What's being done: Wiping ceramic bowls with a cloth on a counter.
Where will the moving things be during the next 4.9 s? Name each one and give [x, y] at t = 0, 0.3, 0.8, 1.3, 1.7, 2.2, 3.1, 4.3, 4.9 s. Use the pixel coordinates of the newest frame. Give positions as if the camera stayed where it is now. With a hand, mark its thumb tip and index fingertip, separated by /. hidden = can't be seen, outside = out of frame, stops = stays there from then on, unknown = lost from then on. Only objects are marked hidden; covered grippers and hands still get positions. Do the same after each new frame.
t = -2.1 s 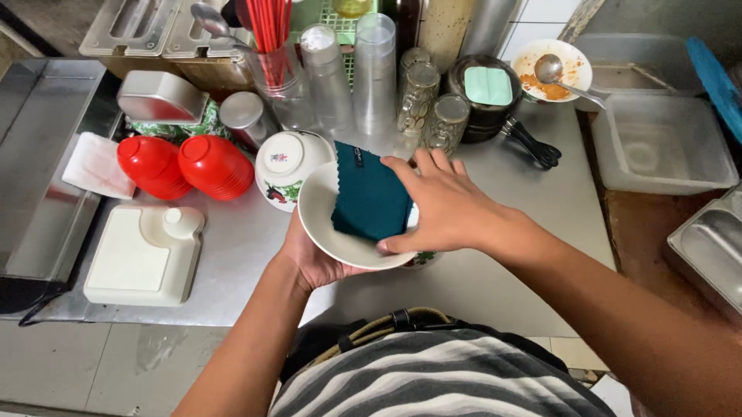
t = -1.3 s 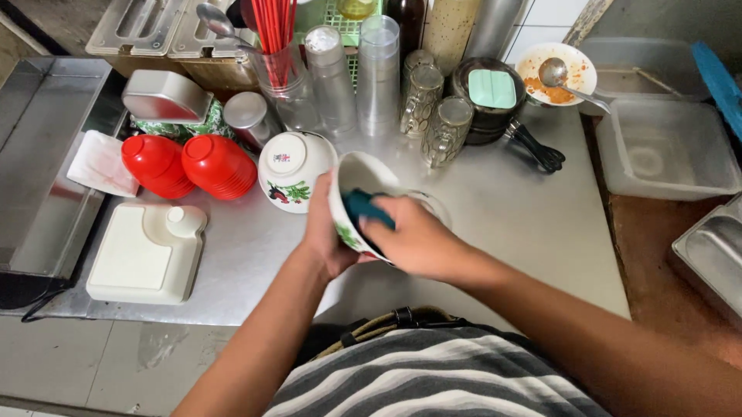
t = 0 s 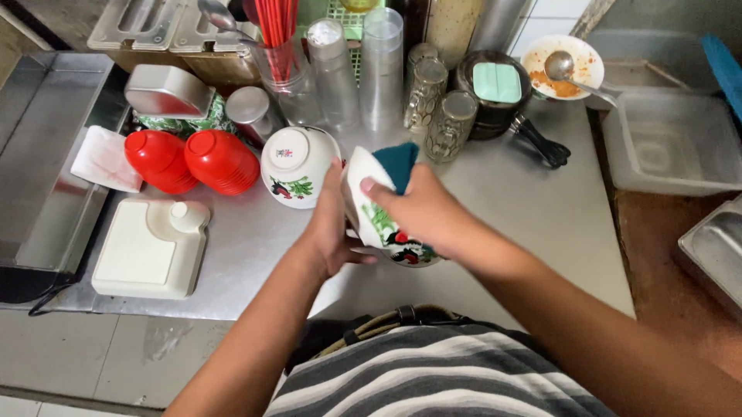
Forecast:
white ceramic rooster bowl: [377, 204] [384, 215] [387, 199] [385, 179] [387, 180] [400, 219] [391, 187] [399, 183] [377, 163]
dark teal cloth: [398, 163] [438, 157] [421, 256] [416, 225] [417, 231] [443, 270] [417, 240] [422, 238] [406, 158]
left hand: [337, 161]/[380, 189] [334, 164]/[355, 171] [335, 155]/[367, 159] [325, 166]/[351, 156] [326, 165]/[356, 155] [340, 166]/[388, 181] [338, 162]/[370, 157] [352, 146]/[384, 156] [347, 141]/[383, 142]
right hand: [364, 182]/[369, 180] [407, 146]/[395, 158] [429, 138]/[386, 151] [438, 137]/[397, 142] [437, 140]/[400, 143] [439, 152]/[397, 169] [447, 161]/[402, 165] [446, 139]/[401, 156] [383, 177]/[366, 192]

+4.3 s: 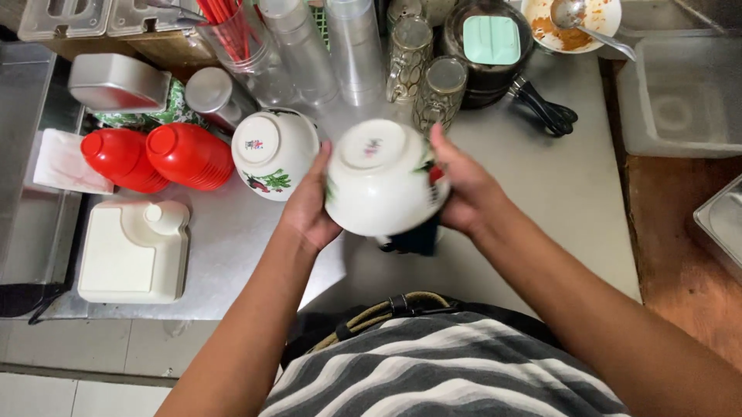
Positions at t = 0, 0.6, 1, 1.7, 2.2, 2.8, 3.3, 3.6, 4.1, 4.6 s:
white ceramic rooster bowl: [385, 178] [353, 170] [325, 195] [258, 244] [235, 267] [234, 286] [252, 279] [248, 283] [242, 275] [250, 278]
dark teal cloth: [414, 239] [384, 166] [326, 218] [271, 256] [210, 308] [237, 317] [254, 249] [242, 308] [267, 275] [270, 293]
left hand: [327, 142]/[367, 147] [315, 147]/[359, 140] [258, 178]/[337, 168] [182, 236]/[263, 203] [169, 250]/[229, 236] [163, 265]/[249, 251] [193, 254]/[271, 245] [186, 258]/[259, 250] [172, 258]/[260, 245] [194, 256]/[271, 249]
right hand: [434, 125]/[384, 147] [357, 194]/[343, 204] [322, 243]/[340, 245] [251, 288]/[294, 278] [180, 377]/[233, 330] [205, 335]/[241, 317] [219, 270]/[247, 252] [197, 313]/[221, 292] [207, 313]/[235, 277] [218, 323]/[252, 297]

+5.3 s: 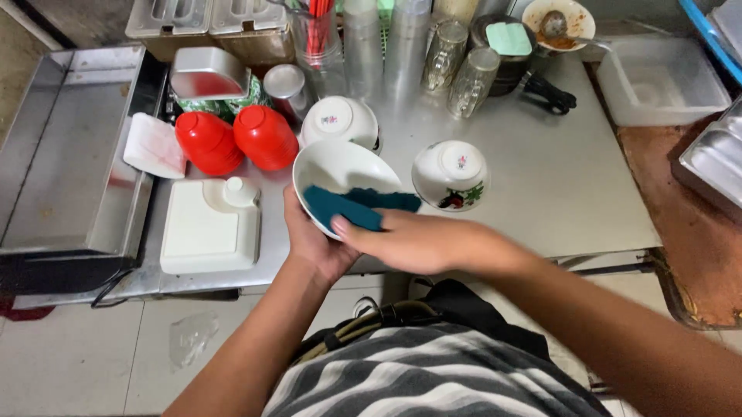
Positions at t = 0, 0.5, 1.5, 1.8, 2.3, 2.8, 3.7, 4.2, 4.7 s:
white ceramic rooster bowl: [345, 189] [376, 218] [393, 228] [379, 209] [388, 219] [394, 216] [425, 162] [425, 137] [421, 148]
dark teal cloth: [354, 206] [361, 130] [375, 170] [388, 172] [384, 171] [390, 166] [441, 131] [440, 127] [436, 133]
left hand: [299, 174]/[351, 163] [330, 175]/[391, 186] [353, 167]/[409, 183] [332, 161]/[389, 167] [355, 166]/[401, 173] [335, 168]/[394, 170] [362, 127]/[418, 129] [378, 106]/[436, 106] [375, 110]/[423, 116]
right hand: [340, 216]/[334, 211] [331, 149]/[351, 123] [376, 185]/[379, 166] [386, 184]/[382, 171] [393, 182]/[377, 160] [395, 179]/[388, 160] [438, 131]/[434, 110] [440, 125]/[444, 116] [434, 133]/[435, 126]

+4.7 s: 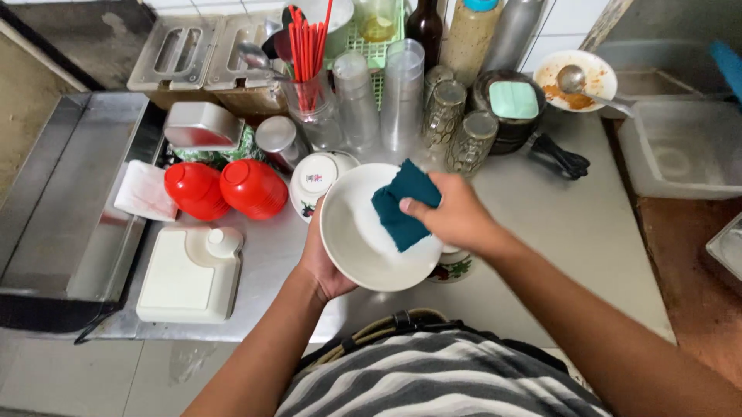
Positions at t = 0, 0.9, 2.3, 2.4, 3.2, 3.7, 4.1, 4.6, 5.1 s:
white ceramic rooster bowl: [381, 227] [359, 241] [270, 243] [280, 256] [294, 242] [321, 248] [337, 252] [317, 236] [278, 224]
dark teal cloth: [406, 204] [362, 192] [297, 210] [294, 217] [322, 209] [333, 198] [339, 206] [334, 207] [388, 213]
left hand: [332, 185]/[388, 190] [301, 207]/[353, 198] [218, 191]/[279, 200] [224, 192]/[290, 206] [252, 202]/[299, 194] [278, 201]/[319, 193] [284, 200]/[333, 198] [276, 203]/[324, 192] [227, 201]/[277, 188]
right hand: [402, 205]/[407, 194] [355, 197]/[365, 184] [292, 215]/[311, 199] [286, 220]/[301, 205] [318, 213]/[344, 203] [327, 203]/[351, 186] [334, 211]/[341, 197] [346, 254]/[354, 171] [384, 190]/[390, 188]

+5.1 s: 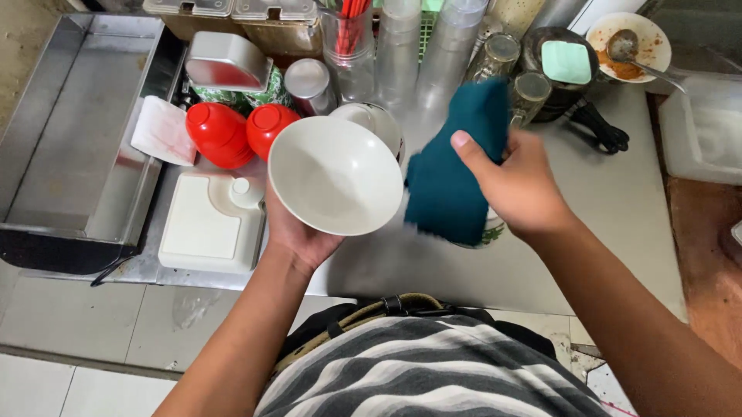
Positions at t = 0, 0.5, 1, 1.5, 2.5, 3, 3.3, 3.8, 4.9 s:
white ceramic rooster bowl: [335, 175] [336, 182] [348, 180] [349, 170] [352, 195] [331, 193] [360, 192] [364, 190] [335, 181]
dark teal cloth: [457, 168] [359, 201] [370, 190] [364, 166] [345, 185] [327, 173] [363, 175] [364, 155] [358, 200]
left hand: [283, 147]/[334, 135] [284, 146]/[338, 140] [299, 144]/[355, 144] [306, 137]/[366, 140] [309, 160]/[351, 166] [289, 158]/[350, 171] [318, 146]/[382, 165] [326, 142]/[387, 165] [293, 133]/[360, 155]
right hand: [459, 142]/[459, 141] [356, 239]/[350, 237] [370, 215]/[366, 175] [365, 181]/[361, 148] [346, 217]/[340, 223] [327, 207]/[322, 215] [375, 186]/[352, 163] [357, 182]/[353, 176] [384, 231]/[351, 213]

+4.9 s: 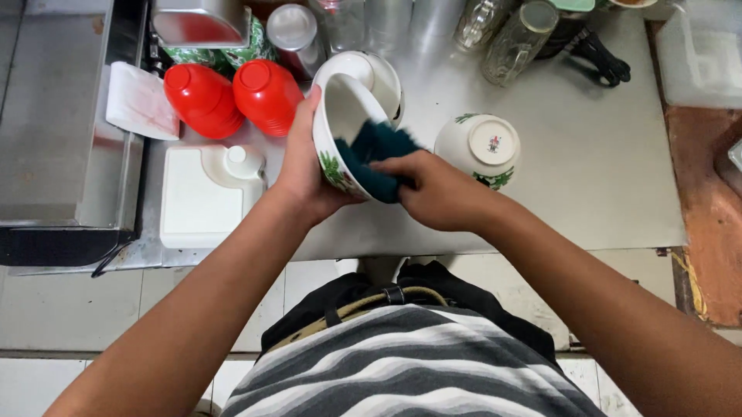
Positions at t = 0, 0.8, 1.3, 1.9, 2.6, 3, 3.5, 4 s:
white ceramic rooster bowl: [354, 139] [358, 131] [376, 129] [412, 139] [452, 127] [492, 132] [482, 136] [464, 162]
dark teal cloth: [376, 159] [363, 137] [391, 144] [445, 159] [507, 158] [581, 177] [572, 149] [530, 110]
left hand: [307, 85]/[378, 110] [313, 81]/[379, 98] [335, 76]/[393, 98] [387, 79]/[436, 110] [478, 71]/[445, 86] [536, 142]/[513, 81] [514, 161]/[513, 102] [479, 144]/[461, 80]
right hand: [405, 190]/[368, 174] [378, 168]/[363, 168] [399, 171]/[388, 175] [423, 138]/[420, 135] [515, 135]/[485, 136] [610, 128]/[590, 136] [591, 100]/[575, 111] [567, 68]/[534, 74]

